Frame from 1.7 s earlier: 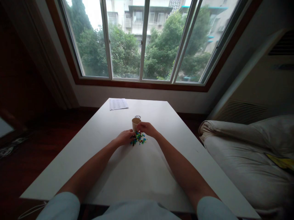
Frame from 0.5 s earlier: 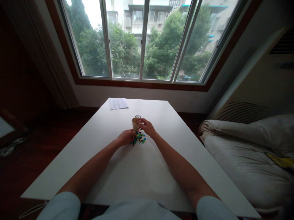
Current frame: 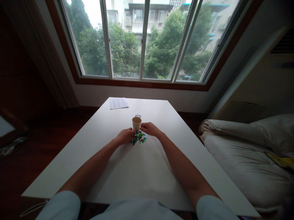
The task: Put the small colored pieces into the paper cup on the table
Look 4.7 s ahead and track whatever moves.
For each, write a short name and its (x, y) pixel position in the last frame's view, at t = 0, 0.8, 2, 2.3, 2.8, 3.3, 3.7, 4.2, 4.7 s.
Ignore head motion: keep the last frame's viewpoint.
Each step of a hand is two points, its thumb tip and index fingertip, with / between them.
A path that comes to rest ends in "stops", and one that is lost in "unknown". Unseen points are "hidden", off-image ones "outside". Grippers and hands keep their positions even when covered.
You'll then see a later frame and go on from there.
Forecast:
left hand: (132, 137)/(135, 135) (134, 136)/(135, 136) (132, 133)/(136, 133) (133, 132)/(135, 133) (133, 127)/(135, 126) (134, 122)/(136, 122) (137, 121)/(140, 122) (132, 123)/(135, 121) (130, 129)/(131, 129)
right hand: (141, 129)/(143, 130) (143, 137)/(142, 136) (141, 137)/(141, 136) (139, 139)/(140, 137) (141, 139)/(139, 138) (141, 138)/(139, 137) (140, 137)/(139, 136) (140, 134)/(140, 134) (139, 121)/(138, 120)

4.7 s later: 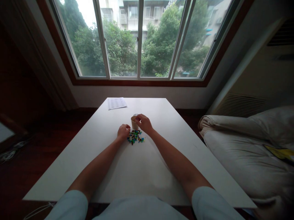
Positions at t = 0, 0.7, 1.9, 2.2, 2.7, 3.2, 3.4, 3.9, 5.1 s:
left hand: (129, 129)/(130, 129) (133, 131)/(134, 131) (137, 135)/(137, 131) (136, 134)/(137, 132) (136, 134)/(137, 132) (137, 134)/(138, 133) (137, 135)/(138, 132) (136, 135)/(138, 134) (136, 135)/(137, 135)
right hand: (137, 121)/(136, 120) (137, 119)/(136, 119) (140, 134)/(139, 132) stops

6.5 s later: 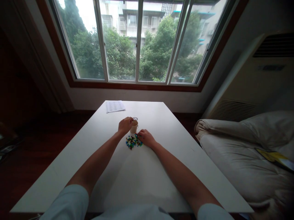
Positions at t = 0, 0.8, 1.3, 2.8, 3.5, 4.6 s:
left hand: (132, 122)/(133, 121) (132, 122)/(133, 122) (126, 130)/(128, 129) (133, 142)/(134, 141) (132, 141)/(133, 140) (131, 140)/(133, 140)

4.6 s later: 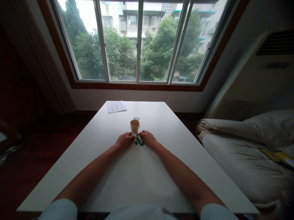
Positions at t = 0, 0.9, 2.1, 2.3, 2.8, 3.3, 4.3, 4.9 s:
left hand: (133, 140)/(135, 140) (132, 138)/(133, 138) (132, 138)/(132, 138) stops

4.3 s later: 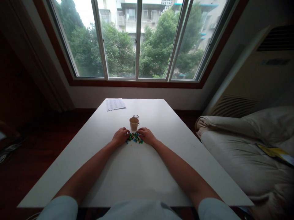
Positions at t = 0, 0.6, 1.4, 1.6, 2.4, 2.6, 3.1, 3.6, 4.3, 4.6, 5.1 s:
left hand: (129, 134)/(130, 134) (129, 134)/(130, 134) (132, 138)/(134, 136) (132, 138)/(134, 136) (133, 144)/(136, 135) (132, 141)/(135, 134) (132, 141)/(132, 134) (130, 145)/(134, 133) (131, 139)/(134, 135) (129, 136)/(133, 134) (130, 136)/(133, 135)
right hand: (140, 136)/(137, 133) (140, 135)/(138, 134) (140, 134)/(140, 135) (140, 133)/(140, 134) (143, 133)/(142, 132) (146, 133)/(143, 133) (145, 136)/(143, 134) (148, 133)/(145, 134) (145, 137)/(144, 134) (144, 134)/(143, 134) (141, 135)/(141, 133)

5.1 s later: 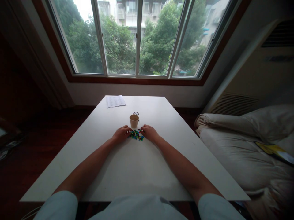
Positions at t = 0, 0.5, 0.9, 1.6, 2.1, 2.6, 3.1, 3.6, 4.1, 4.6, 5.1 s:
right hand: (141, 132)/(141, 130) (143, 130)/(142, 131) (143, 130)/(142, 131) (144, 130)/(142, 131) (141, 131)/(142, 131) (143, 130)/(142, 131) (142, 131)/(141, 131) (143, 130)/(142, 130) (144, 127)/(142, 127) (139, 116)/(138, 116) (141, 115)/(139, 115)

